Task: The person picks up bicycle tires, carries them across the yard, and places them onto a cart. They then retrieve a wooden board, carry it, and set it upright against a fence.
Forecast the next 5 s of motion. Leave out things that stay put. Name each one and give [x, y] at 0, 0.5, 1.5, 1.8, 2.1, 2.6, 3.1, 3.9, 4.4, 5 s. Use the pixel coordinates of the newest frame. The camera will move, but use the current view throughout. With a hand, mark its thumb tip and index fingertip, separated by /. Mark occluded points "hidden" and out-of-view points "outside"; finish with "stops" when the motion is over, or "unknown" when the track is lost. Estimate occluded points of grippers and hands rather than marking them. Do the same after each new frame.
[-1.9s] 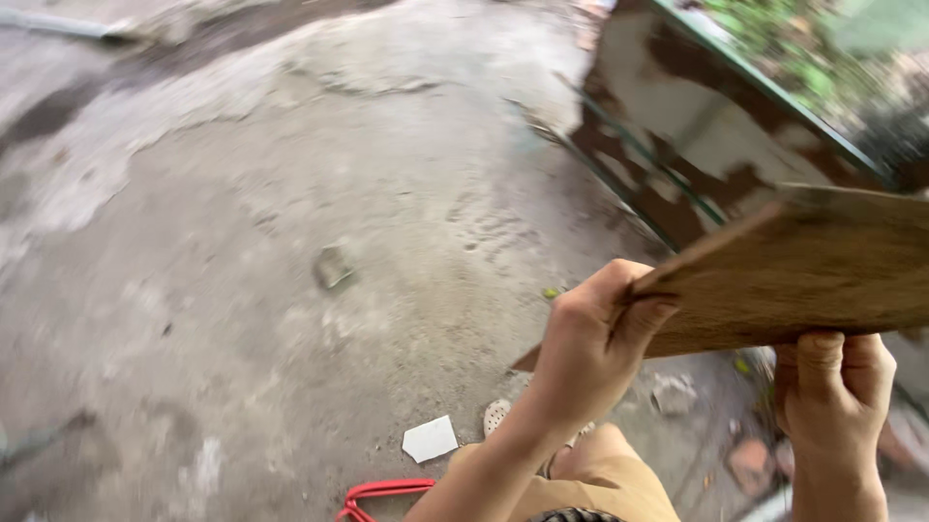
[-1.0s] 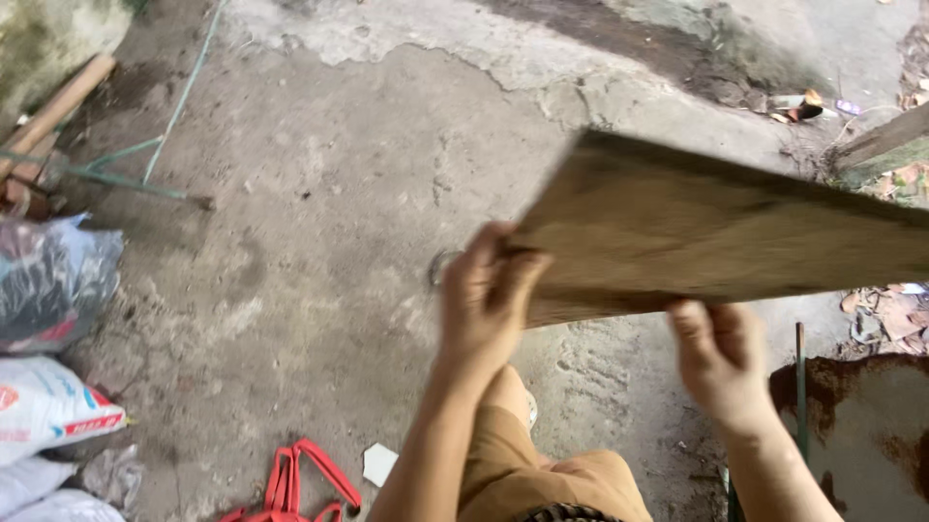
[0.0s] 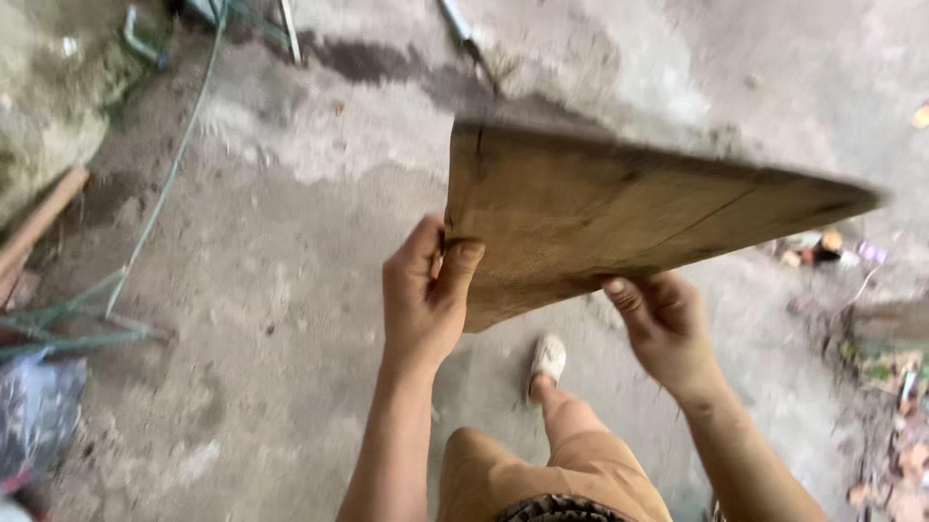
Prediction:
long wooden board: [581, 218] [614, 9] outside outside outside outside outside outside outside outside
left hand: [480, 243]/[470, 257] [533, 9]/[525, 16] outside outside outside outside outside outside outside outside
right hand: [610, 285]/[599, 267] [640, 68]/[635, 53] outside outside outside outside outside outside outside outside

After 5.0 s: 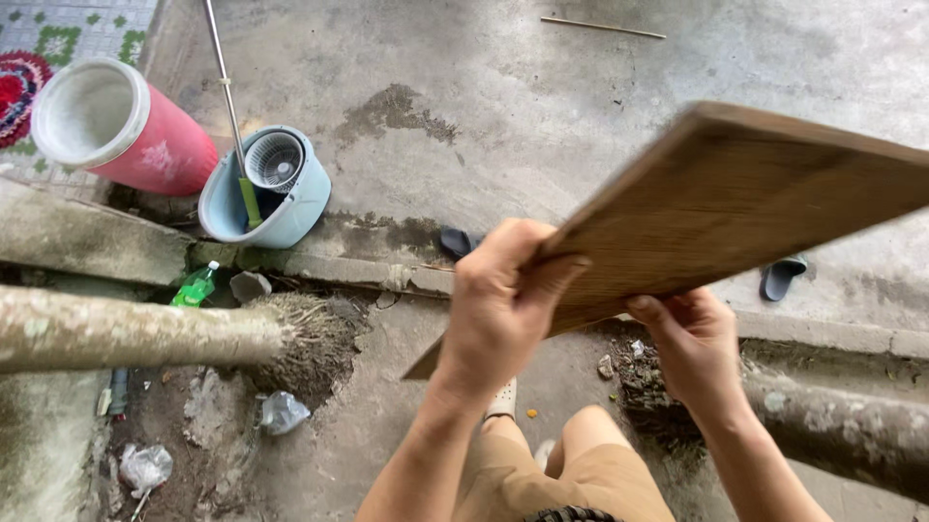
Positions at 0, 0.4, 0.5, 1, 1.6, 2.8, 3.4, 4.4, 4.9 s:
long wooden board: [697, 225] [790, 69] [832, 8] outside outside outside outside outside outside
left hand: [579, 259]/[568, 261] [744, 44]/[737, 34] outside outside outside outside outside outside outside
right hand: [639, 304]/[636, 285] [752, 133]/[754, 115] [776, 90]/[781, 71] outside outside outside outside outside outside

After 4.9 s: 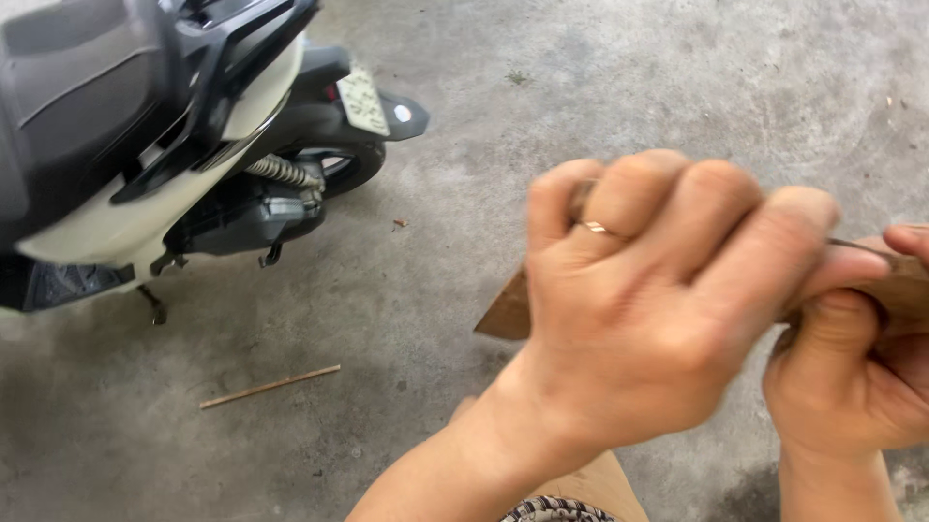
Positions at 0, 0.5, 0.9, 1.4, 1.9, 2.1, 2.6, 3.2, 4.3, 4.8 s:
long wooden board: [515, 307] [901, 2] outside outside outside outside outside outside outside outside
left hand: [824, 268]/[781, 231] outside outside outside outside outside outside outside outside outside
right hand: [819, 309]/[834, 275] [889, 80]/[904, 71] outside outside outside outside outside outside outside outside

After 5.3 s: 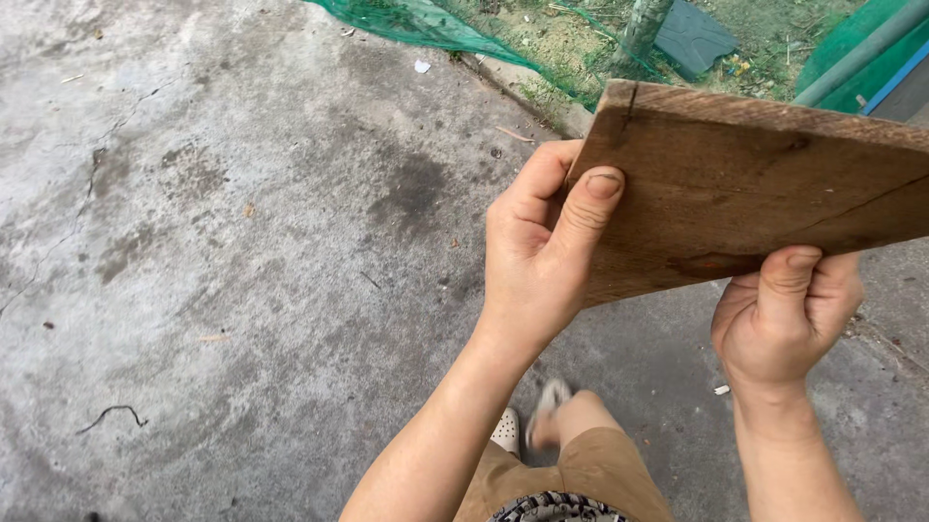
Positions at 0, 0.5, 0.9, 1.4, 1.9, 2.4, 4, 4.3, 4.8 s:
long wooden board: [718, 196] outside outside outside outside outside outside outside outside
left hand: [609, 175]/[616, 169] outside outside outside outside outside outside outside outside
right hand: [801, 255]/[778, 215] outside outside outside outside outside outside outside outside

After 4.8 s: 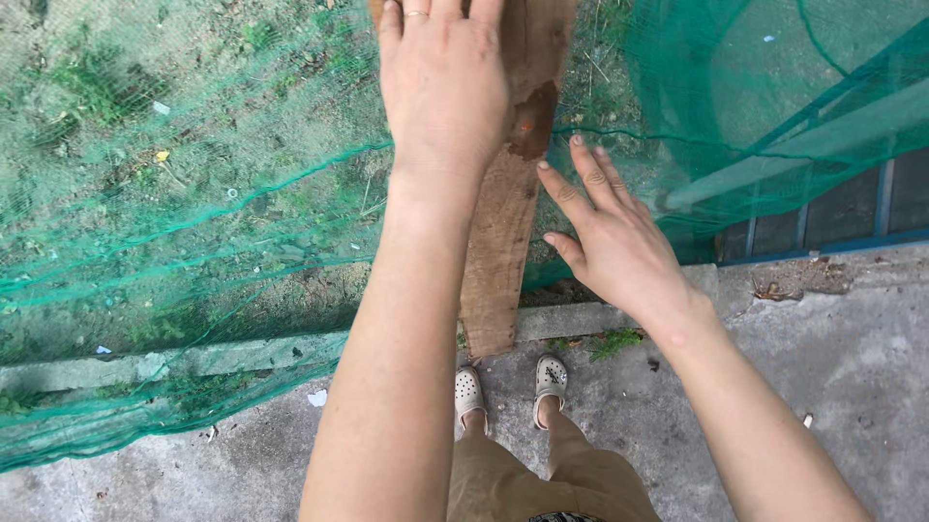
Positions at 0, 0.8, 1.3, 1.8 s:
long wooden board: [515, 152] [512, 165] [473, 204] [473, 204]
left hand: [478, 47]/outside [480, 25]/outside [500, 309]/[493, 247] [562, 376]/[548, 322]
right hand: [551, 239]/[544, 166] [556, 293]/[558, 214] [608, 329]/[620, 257] [628, 416]/[660, 352]

